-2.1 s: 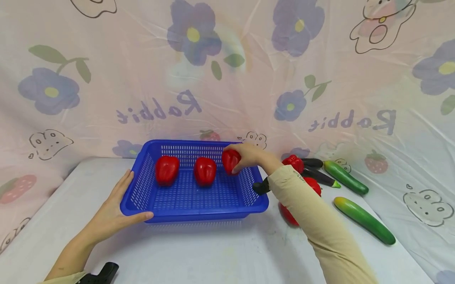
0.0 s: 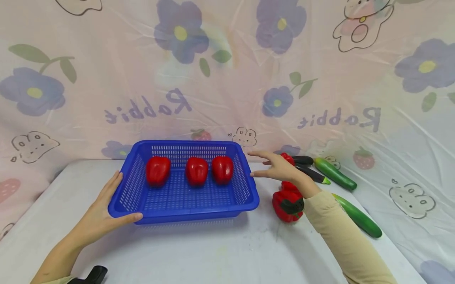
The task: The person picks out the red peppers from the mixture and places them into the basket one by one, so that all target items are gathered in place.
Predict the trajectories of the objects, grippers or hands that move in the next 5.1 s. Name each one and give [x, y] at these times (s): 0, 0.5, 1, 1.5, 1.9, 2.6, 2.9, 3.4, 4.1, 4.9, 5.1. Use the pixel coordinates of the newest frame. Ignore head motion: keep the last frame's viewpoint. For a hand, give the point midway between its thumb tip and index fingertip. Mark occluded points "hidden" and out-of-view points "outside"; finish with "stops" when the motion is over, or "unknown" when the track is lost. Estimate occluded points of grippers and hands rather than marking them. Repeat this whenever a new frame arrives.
red bell pepper: [290, 187] [290, 187] [290, 187] [292, 182] [293, 182] [296, 180] [296, 178] [294, 178] [290, 166] [272, 151] [266, 148]
right hand: [252, 164] [267, 170] [280, 174] [292, 177] [296, 179] [296, 179] [298, 179] [296, 178] [293, 167] [278, 151] [273, 149]

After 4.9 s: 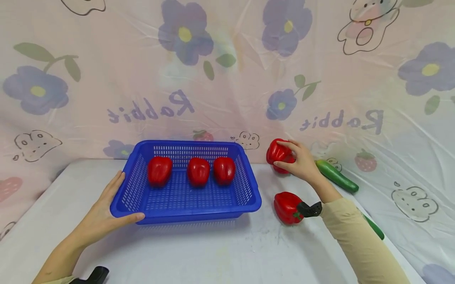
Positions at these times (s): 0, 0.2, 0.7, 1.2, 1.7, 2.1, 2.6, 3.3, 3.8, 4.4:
red bell pepper: [279, 153] [274, 150] [261, 143] [236, 141] [209, 150] [193, 164] [182, 177] [158, 193] [151, 197] [151, 197]
right hand: [281, 153] [276, 150] [263, 143] [236, 142] [209, 151] [191, 164] [179, 178] [154, 194] [149, 192] [158, 175]

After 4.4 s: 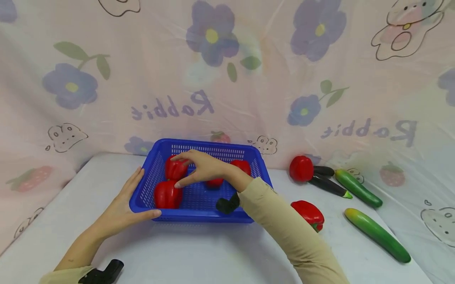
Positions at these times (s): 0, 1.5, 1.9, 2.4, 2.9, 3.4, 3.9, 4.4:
red bell pepper: [309, 215] [309, 215] [309, 215] [309, 215] [309, 215] [309, 215] [309, 215] [320, 221]
right hand: [175, 174] [227, 173] [239, 174] [255, 178] [269, 179] [285, 188] [295, 201] [300, 211]

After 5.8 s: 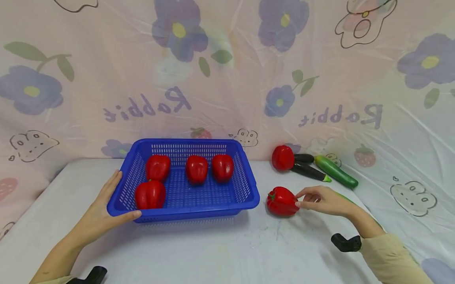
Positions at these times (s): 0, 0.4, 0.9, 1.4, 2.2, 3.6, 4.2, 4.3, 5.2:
red bell pepper: [282, 201] [282, 202] [282, 205] [281, 205] [280, 194] [261, 159] [243, 154] [239, 155] [213, 169]
right hand: [300, 204] [285, 197] [286, 203] [284, 204] [284, 194] [266, 157] [246, 151] [242, 152] [212, 166]

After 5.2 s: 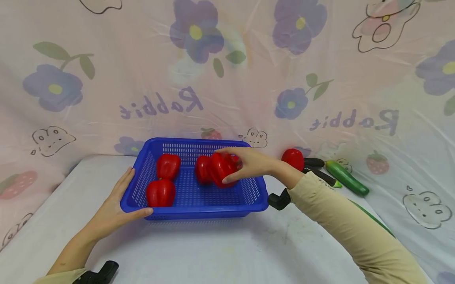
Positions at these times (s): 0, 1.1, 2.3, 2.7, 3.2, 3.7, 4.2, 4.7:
red bell pepper: [223, 170] [209, 185] [203, 194] stops
right hand: [222, 167] [206, 183] [205, 173] [206, 166] [217, 159] [236, 155] [256, 152] [273, 150]

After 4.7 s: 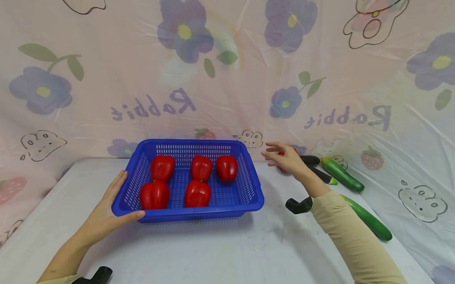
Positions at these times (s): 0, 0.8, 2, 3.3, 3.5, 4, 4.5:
red bell pepper: [287, 161] [286, 161] [287, 161] [279, 162] [277, 159] [272, 154] [265, 154]
right hand: [267, 149] [290, 148] [299, 153] [283, 157] [281, 155] [276, 150] [268, 151]

